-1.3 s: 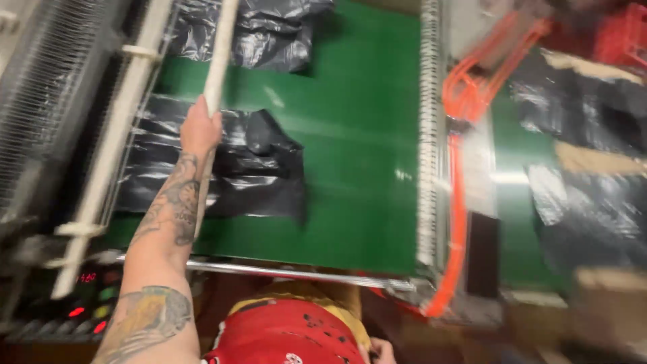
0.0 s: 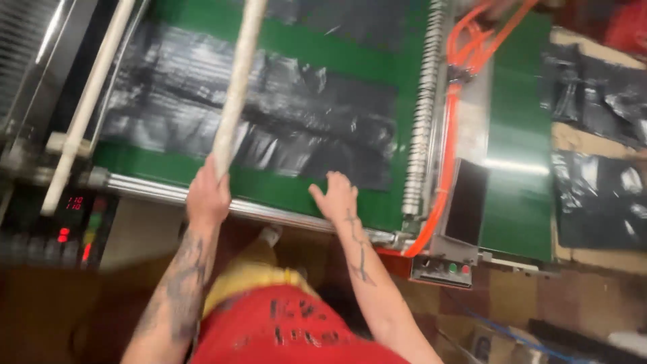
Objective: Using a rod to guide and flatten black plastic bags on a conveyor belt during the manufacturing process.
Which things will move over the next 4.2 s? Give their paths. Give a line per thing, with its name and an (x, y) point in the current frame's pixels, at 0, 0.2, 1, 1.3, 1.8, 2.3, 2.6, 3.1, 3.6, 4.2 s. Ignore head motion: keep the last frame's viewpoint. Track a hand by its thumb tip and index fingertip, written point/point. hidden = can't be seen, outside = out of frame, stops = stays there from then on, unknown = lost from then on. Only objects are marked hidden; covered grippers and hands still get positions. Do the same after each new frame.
long white rod: (228, 136) (214, 112) (210, 39) (355, 61) (230, 113) (130, 67) (175, 38) (361, 95) (193, 104) (165, 17)
black plastic bag: hidden hidden (235, 113) (256, 122) (270, 116) (270, 116) (270, 116) hidden hidden hidden
black plastic bag: hidden hidden hidden hidden hidden hidden (194, 86) (256, 110) (256, 98) (256, 98)
left hand: (226, 175)/(211, 157) (205, 164)/(192, 143) (216, 63)/(199, 43) (355, 78)/(348, 64) (216, 167)/(205, 143) (145, 119)/(122, 98) (186, 75)/(165, 51) (366, 96)/(359, 85) (190, 142)/(175, 120) (180, 48)/(161, 16)
right hand: (311, 186)/(328, 174) (314, 188)/(331, 178) (325, 193)/(334, 190) (317, 193)/(326, 201) (317, 190)/(327, 180) (318, 190)/(327, 182) (317, 192)/(326, 185) (325, 197)/(326, 192) (329, 178)/(357, 165) (428, 306)/(438, 312)

